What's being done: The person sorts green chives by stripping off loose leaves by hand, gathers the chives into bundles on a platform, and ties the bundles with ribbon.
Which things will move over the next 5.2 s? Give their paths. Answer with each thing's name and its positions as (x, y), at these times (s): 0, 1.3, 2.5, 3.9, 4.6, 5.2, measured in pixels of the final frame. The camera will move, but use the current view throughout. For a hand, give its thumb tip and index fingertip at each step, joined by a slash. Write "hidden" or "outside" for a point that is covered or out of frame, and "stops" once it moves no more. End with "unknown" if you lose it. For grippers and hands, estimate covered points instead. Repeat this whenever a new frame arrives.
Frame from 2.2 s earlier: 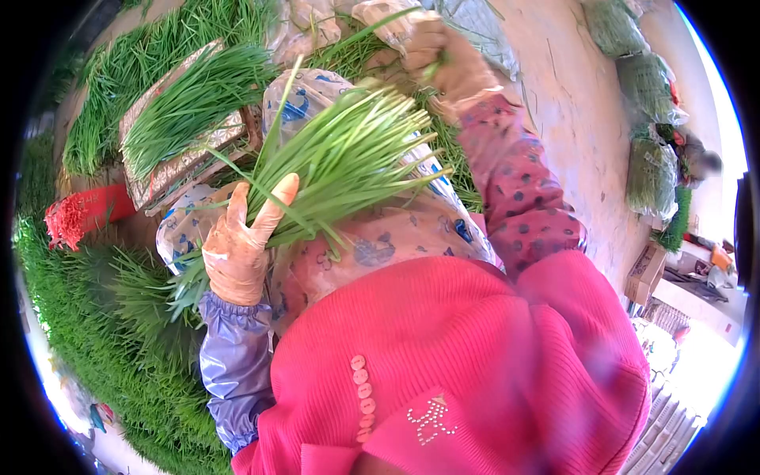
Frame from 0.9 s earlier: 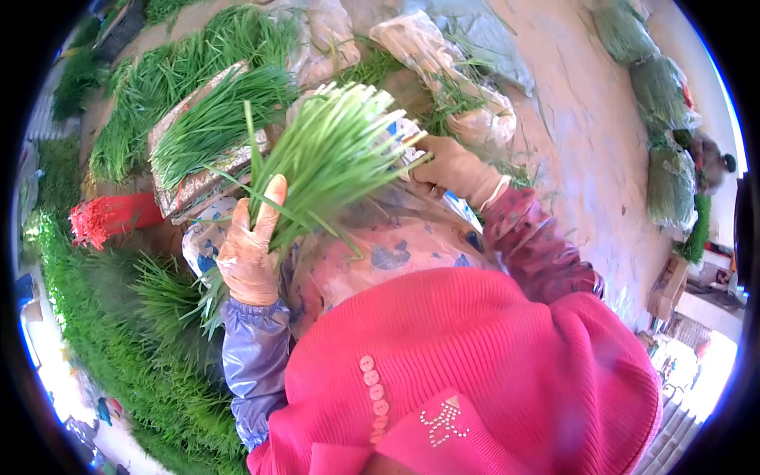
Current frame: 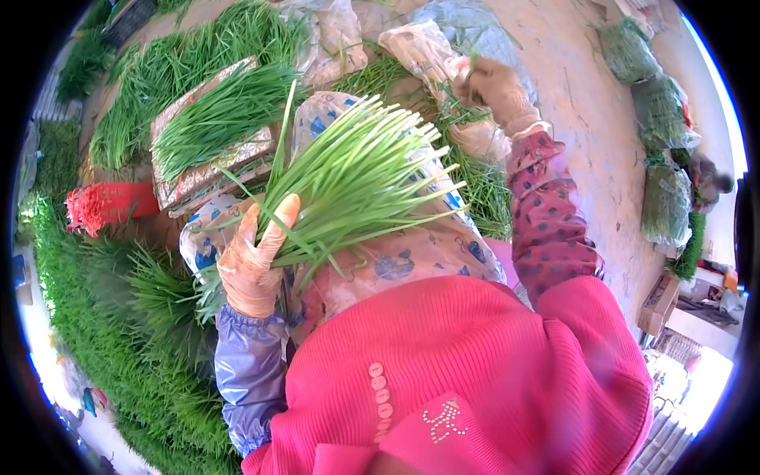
handful of green chives: (332, 184) (281, 162) (300, 161) (313, 162) (317, 173) (303, 169)
left hand: (277, 235)/(300, 202) (292, 249)/(285, 211) (295, 255)/(290, 218) (312, 249)/(309, 224) (311, 255)/(305, 217) (305, 250)/(298, 215)
right hand: (457, 81)/(450, 65) (358, 59)/(357, 58) (409, 116)/(403, 108) (371, 88)/(373, 49) (442, 22)/(429, 22) (367, 107)/(368, 92)

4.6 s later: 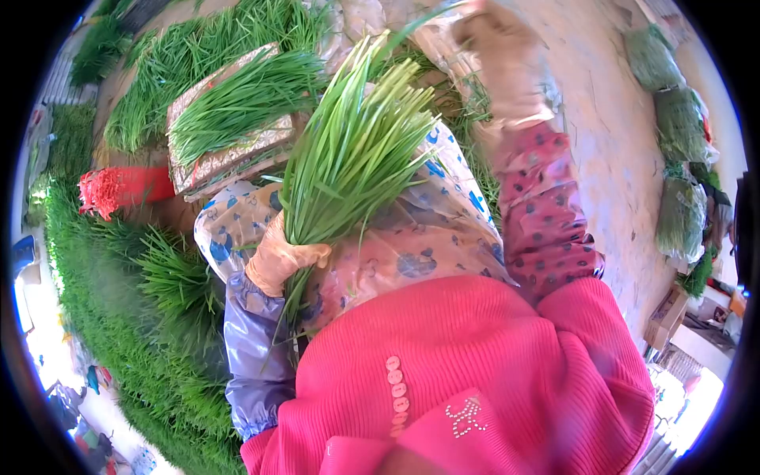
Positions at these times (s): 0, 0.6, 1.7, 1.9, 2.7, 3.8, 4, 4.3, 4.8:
handful of green chives: (338, 166) (325, 162) (319, 167) (289, 163) (268, 160) (362, 206) (361, 206) (388, 192) (369, 194)
left hand: (329, 249)/(325, 210) (323, 243)/(318, 208) (318, 245)/(313, 206) (293, 237)/(289, 200) (279, 249)/(291, 218) (264, 348)/(272, 273) (231, 282)/(200, 153) (371, 241)/(382, 193) (375, 237)/(372, 194)
right hand: (473, 20)/(460, 19) (394, 102)/(395, 87) (535, 11)/(520, 4) (542, 61)/(543, 52) (355, 119)/(347, 127) (405, 69)/(334, 88) (397, 71)/(324, 93) (427, 56)/(376, 71) (396, 137)/(406, 127)

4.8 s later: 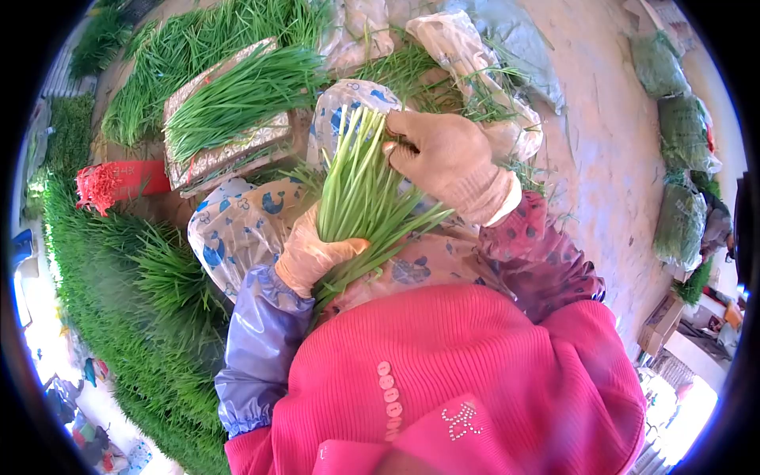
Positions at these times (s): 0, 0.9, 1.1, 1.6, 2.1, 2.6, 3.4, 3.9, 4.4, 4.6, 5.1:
handful of green chives: (362, 202) (363, 209) (363, 209) (354, 209) (358, 201) (368, 202) outside (429, 159) (450, 141) (487, 59) (422, 128)
left hand: (367, 247)/(366, 201) (374, 253)/(345, 207) (371, 253)/(343, 208) (333, 216)/(333, 189) (333, 222)/(333, 191) (332, 234)/(353, 193) (241, 214)/(274, 219) (147, 262)/(191, 255) (339, 167)/(361, 177) (352, 152)/(346, 137) (383, 150)/(281, 45)
right hand: (392, 145)/(403, 134) (384, 156)/(395, 121) (373, 164)/(385, 122) (387, 140)/(384, 130) (507, 199)/(503, 158) (416, 145)/(367, 87) unknown

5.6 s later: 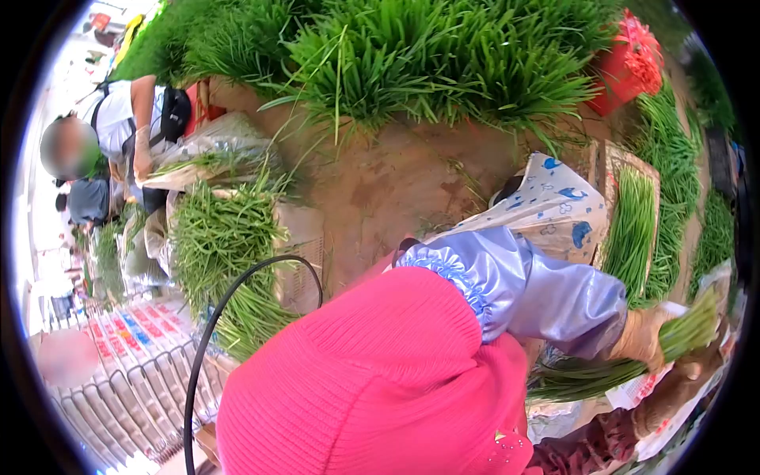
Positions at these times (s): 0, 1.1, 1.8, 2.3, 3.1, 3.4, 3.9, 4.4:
handful of green chives: (617, 362) (667, 310) (631, 237) (624, 229) (629, 252) (634, 243) (628, 231) (628, 231)
stack of cleaned chives: (632, 232) (632, 232) (632, 232) (632, 232) (629, 251) (634, 242) (627, 231) (627, 231)
left hand: (659, 370)/(677, 348) (663, 306)/(648, 265) (629, 215)/(647, 234) (633, 218)/(638, 216) (642, 233)/(652, 231) (642, 226)/(658, 229) unknown
right hand: (690, 356)/(714, 320) (659, 323)/(674, 307) (629, 241)/(649, 232) (661, 220)/(662, 214) (647, 236)/(647, 229) (650, 234)/(652, 233) (646, 227)/(644, 234) (645, 223)/(644, 223)

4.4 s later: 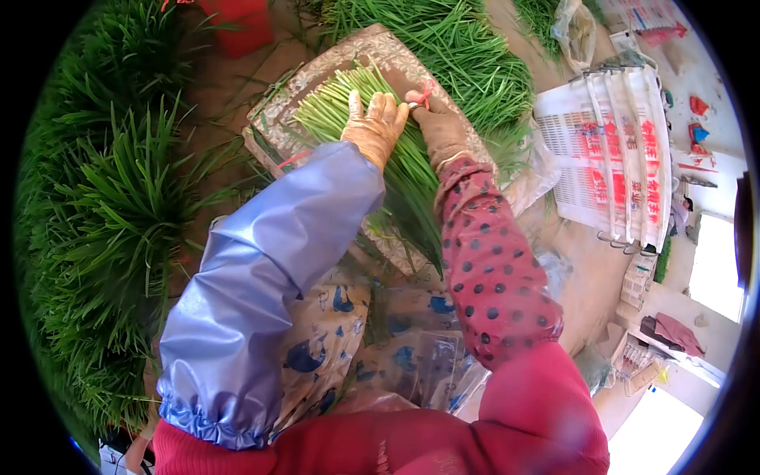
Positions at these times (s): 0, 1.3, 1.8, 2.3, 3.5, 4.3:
red ribbon tie: (423, 95) (305, 154) (328, 169) (355, 140) (391, 113) (392, 123)
left hand: (382, 132)/(405, 104) (298, 167)/(283, 163) (323, 185)/(312, 181) (348, 156)/(354, 147) (387, 118)/(381, 88) (391, 132)/(432, 90)
right hand: (413, 105)/(415, 98) (407, 115)/(410, 115) (407, 114)/(411, 117) (409, 114)/(411, 114) (403, 123)/(402, 114) (405, 111)/(400, 110)

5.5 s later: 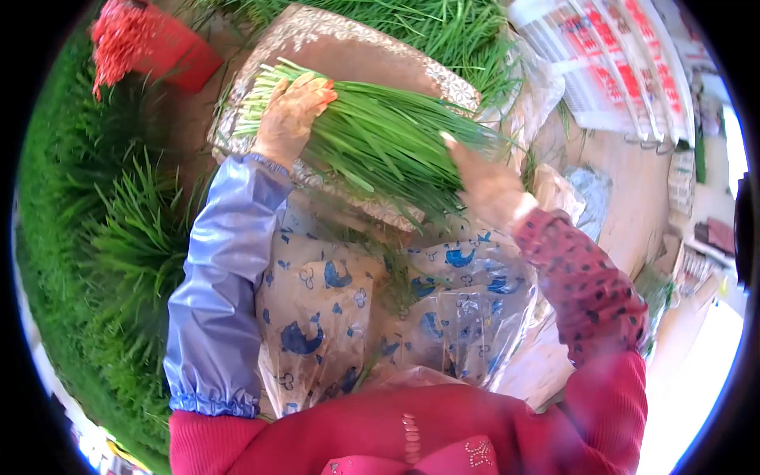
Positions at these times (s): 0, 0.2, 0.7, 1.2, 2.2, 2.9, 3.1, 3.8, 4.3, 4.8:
handful of green chives: (374, 131) (371, 130) (370, 129) (370, 134) (369, 124) (383, 120) (356, 124) (384, 48) (420, 27) (354, 115)
stack of cleaned chives: (374, 131) (370, 131) (370, 129) (369, 134) (368, 124) (383, 121) (356, 125) (380, 51) (418, 28) (353, 116)
red ribbon tie: (327, 90) (331, 94) (329, 95) (331, 96) (332, 93) (330, 92) (333, 94) (338, 28) (358, 26) (318, 118)
left hand: (321, 104)/(332, 93) (321, 103)/(330, 93) (323, 107)/(333, 95) (322, 104)/(331, 93) (322, 102)/(332, 91) (324, 103)/(333, 91) (328, 103)/(338, 94) (333, 45)/(336, 37) (356, 31)/(354, 39) (319, 117)/(317, 113)
right hand: (467, 193)/(458, 146) (507, 170)/(522, 130) (426, 111)/(430, 99) (443, 119)/(439, 117) (381, 176)/(377, 157) (339, 190)/(331, 141) (381, 165)/(380, 111) (584, 62)/outside (533, 40)/outside (352, 130)/(352, 120)

